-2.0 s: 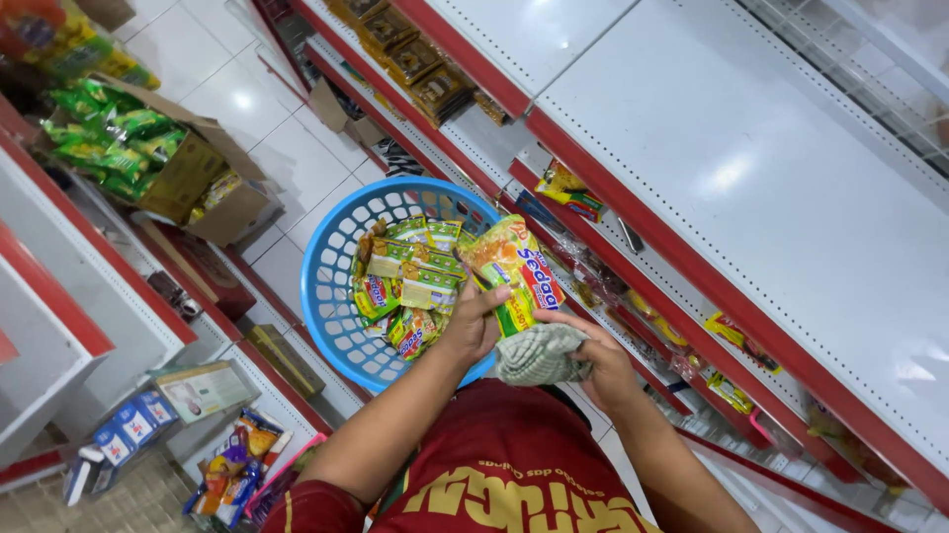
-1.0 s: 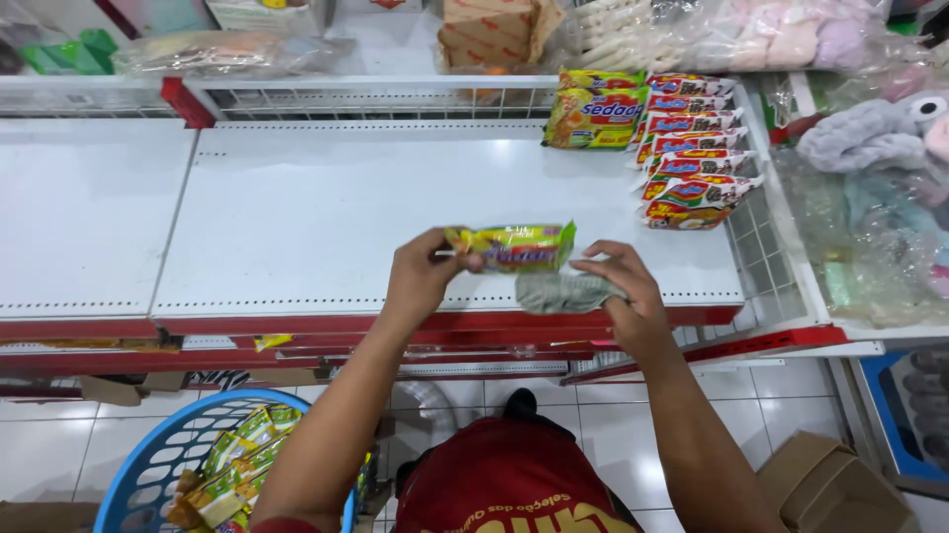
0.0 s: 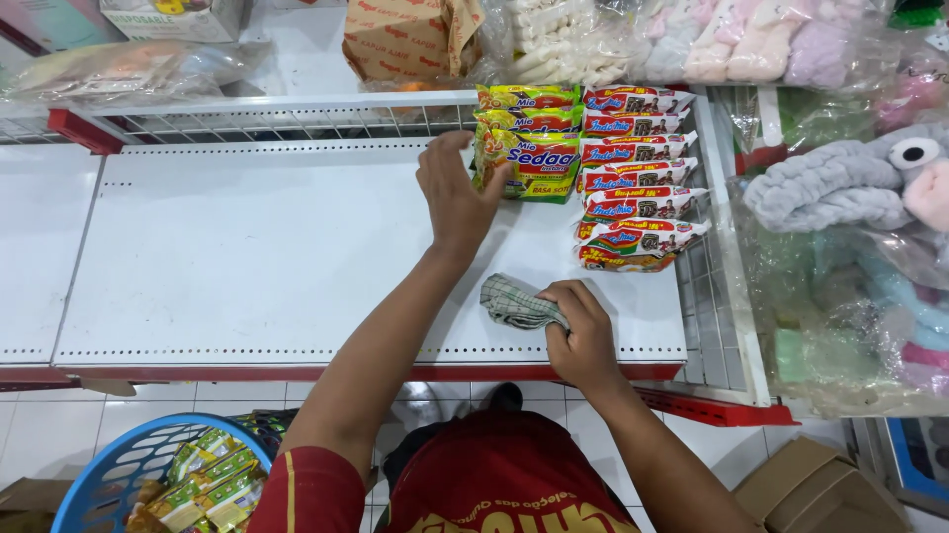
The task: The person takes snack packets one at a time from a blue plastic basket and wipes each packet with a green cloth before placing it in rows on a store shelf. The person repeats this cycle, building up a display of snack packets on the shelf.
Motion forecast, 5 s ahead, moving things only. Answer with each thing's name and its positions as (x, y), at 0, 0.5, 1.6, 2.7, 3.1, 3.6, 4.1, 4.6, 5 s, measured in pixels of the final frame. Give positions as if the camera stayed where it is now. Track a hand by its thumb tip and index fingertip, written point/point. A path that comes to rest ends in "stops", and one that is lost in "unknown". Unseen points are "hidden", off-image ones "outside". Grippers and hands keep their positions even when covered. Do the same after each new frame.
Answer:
green checked cloth: (519, 303) (518, 306) (469, 331) outside outside outside outside outside (85, 532)
yellow-green Sedaap noodle packet: (528, 164) (522, 156) (520, 143) stops
left hand: (512, 169)/(480, 144) (549, 187)/(543, 179) (425, 333)/(427, 306) outside outside outside outside outside/(173, 531) outside
right hand: (560, 323)/(543, 297) (560, 324)/(541, 297) (503, 342)/(489, 321) outside outside outside outside outside outside/(84, 531)

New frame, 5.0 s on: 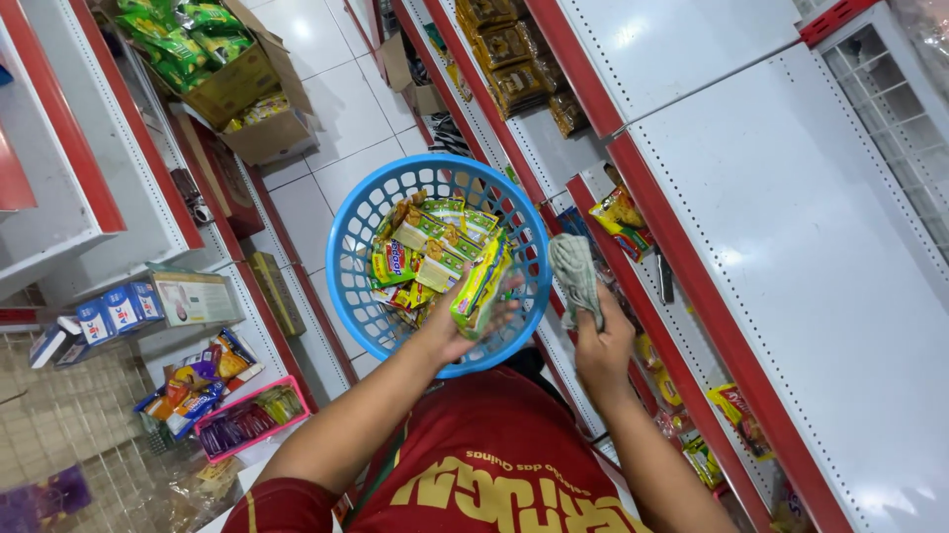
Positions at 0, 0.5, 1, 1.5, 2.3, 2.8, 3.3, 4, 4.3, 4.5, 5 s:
green checked cloth: (575, 277) (498, 356) (578, 367) (787, 485) outside outside outside (779, 444) (594, 370) (547, 329) (515, 331)
yellow-green Sedaap noodle packet: (482, 283) (494, 266) (588, 287) (746, 403) outside outside outside outside hidden hidden hidden
left hand: (469, 266)/(500, 262) (469, 250)/(520, 261) (566, 276)/(562, 246) (707, 390)/(714, 369) outside outside outside (786, 411)/(784, 380) (546, 335)/(545, 326) (429, 277)/(432, 282) (389, 276)/(396, 277)
right hand: (579, 306)/(577, 277) (536, 359)/(518, 338) (618, 386)/(605, 341) (841, 522)/(828, 477) outside outside outside (782, 460)/(793, 434) (617, 376)/(614, 356) (545, 348)/(555, 324) (504, 353)/(508, 330)

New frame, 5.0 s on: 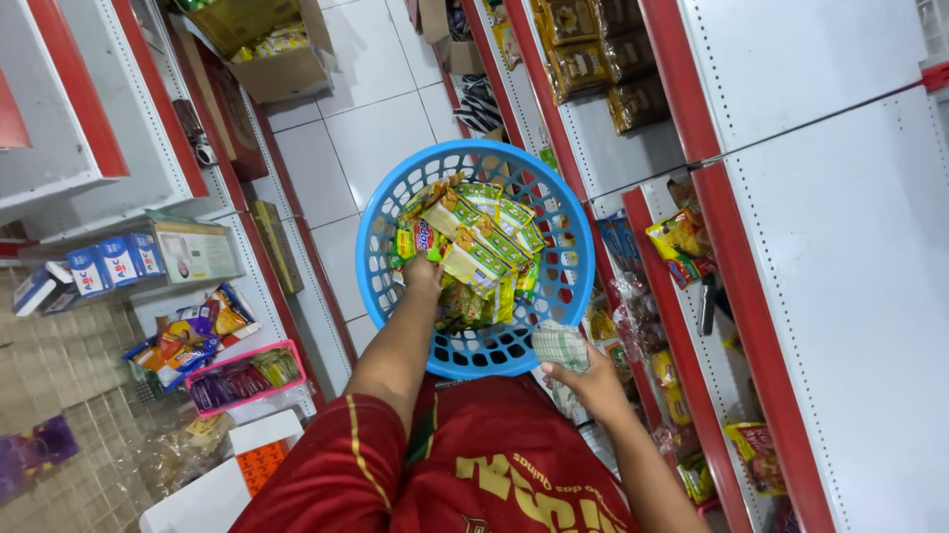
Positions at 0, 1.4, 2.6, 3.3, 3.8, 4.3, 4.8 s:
green checked cloth: (560, 348) (584, 318) (671, 341) (630, 297) (637, 403) (633, 417) (691, 532)
yellow-green Sedaap noodle packet: (420, 240) (555, 276) (562, 276) (581, 312) (588, 318) (605, 344) (662, 421)
left hand: (423, 249)/(429, 251) (549, 299)/(554, 275) (549, 254)/(577, 263) (585, 275)/(624, 296) (600, 352)/(624, 294) (618, 359)/(637, 303) (662, 447)/(680, 424)
right hand: (546, 369)/(552, 344) (583, 334)/(581, 314) (661, 358)/(666, 340) (637, 339)/(647, 306) (659, 408)/(625, 346) (656, 427)/(634, 386) outside/(706, 495)

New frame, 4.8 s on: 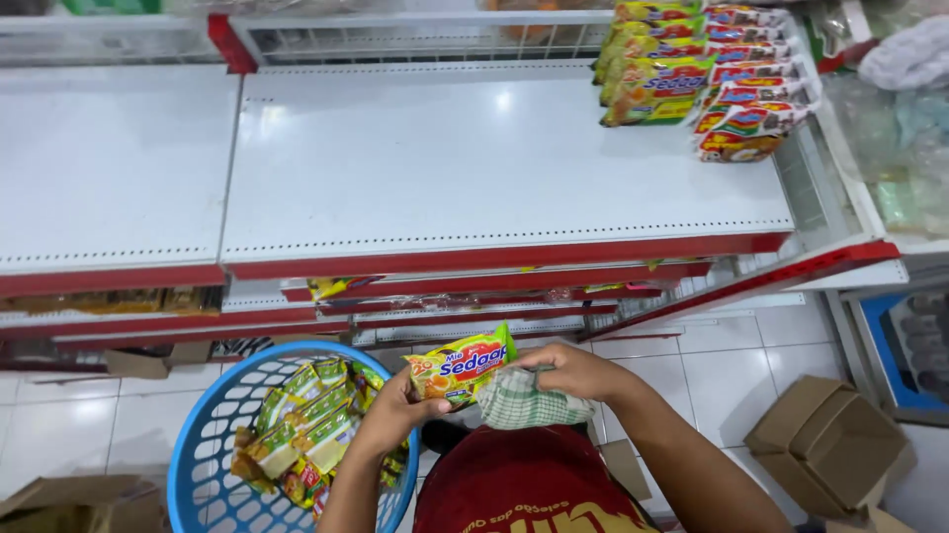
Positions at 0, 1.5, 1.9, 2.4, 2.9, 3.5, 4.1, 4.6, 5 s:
green checked cloth: (526, 401) (724, 199) (719, 195) (599, 274) (443, 410) (328, 457) (346, 419) (307, 477) (313, 468)
yellow-green Sedaap noodle packet: (461, 366) (644, 124) stops
yellow-green Sedaap noodle packet: hidden hidden hidden hidden hidden hidden (326, 480) (288, 510) (308, 477)
left hand: (448, 403)/(444, 370) (640, 124)/(614, 96) (632, 160)/(610, 159) (609, 287)/(579, 251) (429, 428)/(420, 401) (335, 484)/(326, 476) (316, 496)/(314, 490) (243, 506)/(259, 493) (276, 481)/(283, 468)
right hand: (542, 385)/(503, 373) (747, 205)/(739, 173) (743, 208)/(739, 173) (622, 283)/(614, 247) (461, 417)/(447, 395) (332, 471)/(314, 446) (347, 432)/(343, 421) (315, 491)/(302, 479) (321, 487)/(314, 474)

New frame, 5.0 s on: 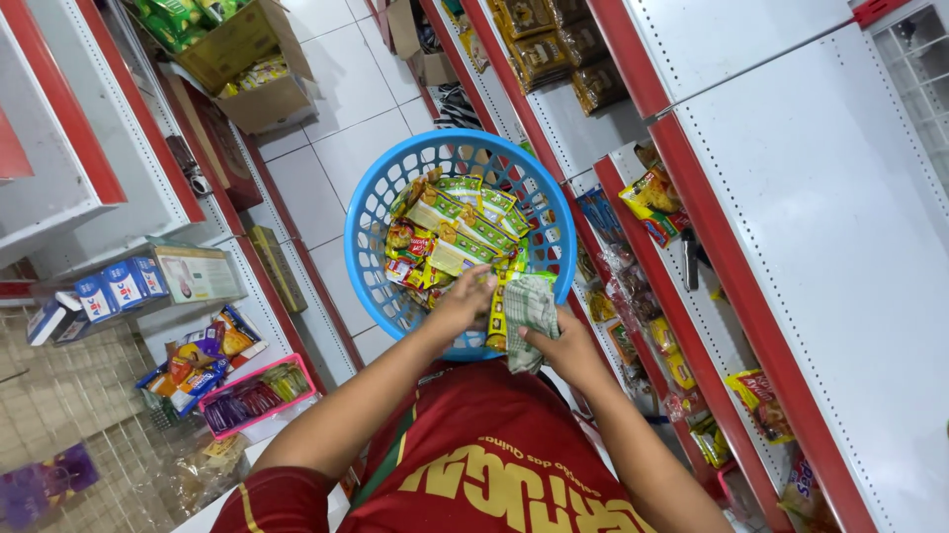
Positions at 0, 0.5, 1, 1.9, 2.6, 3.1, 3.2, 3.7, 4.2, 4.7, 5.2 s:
green checked cloth: (528, 315) (556, 281) (566, 325) (547, 334) (597, 347) (688, 445) (720, 469) outside outside stops
yellow-green Sedaap noodle packet: (507, 308) (527, 332) (517, 267) (522, 272) (588, 289) (670, 397) (694, 415) outside outside outside outside
left hand: (489, 278)/(488, 271) (504, 270)/(565, 292) (490, 239)/(517, 246) (485, 243)/(505, 238) (560, 255)/(579, 255) (662, 379)/(717, 396) (681, 398)/(736, 408) outside outside outside outside
right hand: (520, 333)/(518, 315) (563, 307)/(565, 272) (573, 345)/(565, 317) (569, 347)/(545, 335) (610, 364)/(604, 336) (714, 461)/(701, 421) (743, 485)/(731, 445) outside outside outside outside

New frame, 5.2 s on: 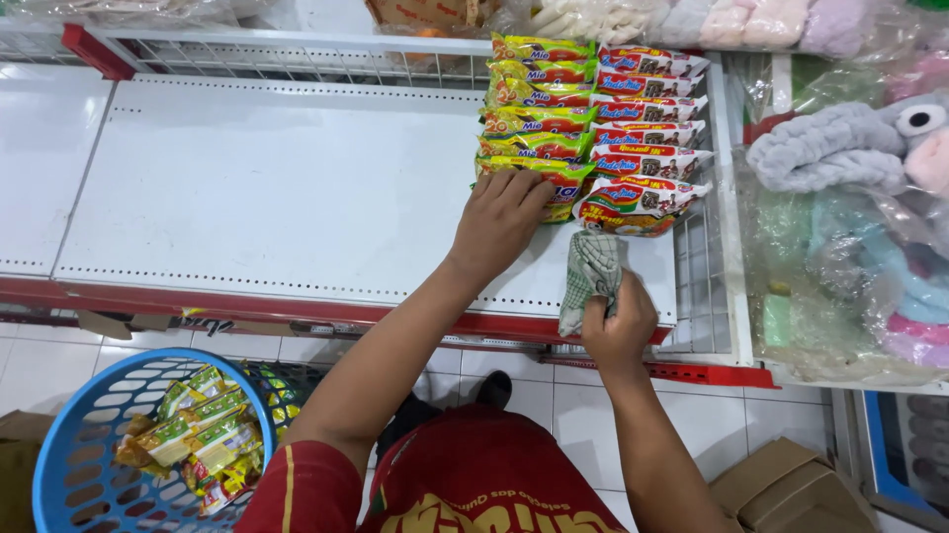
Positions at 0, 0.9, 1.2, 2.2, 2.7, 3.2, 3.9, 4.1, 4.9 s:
green checked cloth: (592, 275) (300, 431) (251, 451) (180, 430) (141, 485) outside outside outside (269, 474)
yellow-green Sedaap noodle packet: (537, 185) hidden hidden hidden hidden hidden hidden hidden (577, 172)
yellow-green Sedaap noodle packet: hidden hidden hidden (123, 504) (147, 526) outside outside outside (245, 432)
left hand: (545, 215)/(549, 189) (287, 437)/(297, 427) (229, 466)/(229, 463) (119, 529)/(96, 504) (102, 521)/(137, 476) (114, 526)/(148, 492) outside/(121, 524) outside/(140, 500) (203, 412)/(255, 392)
right hand: (603, 293)/(603, 269) (308, 465)/(300, 417) (249, 453)/(262, 447) (184, 437)/(186, 426) (153, 494)/(151, 473) outside outside outside (271, 459)/(257, 423)

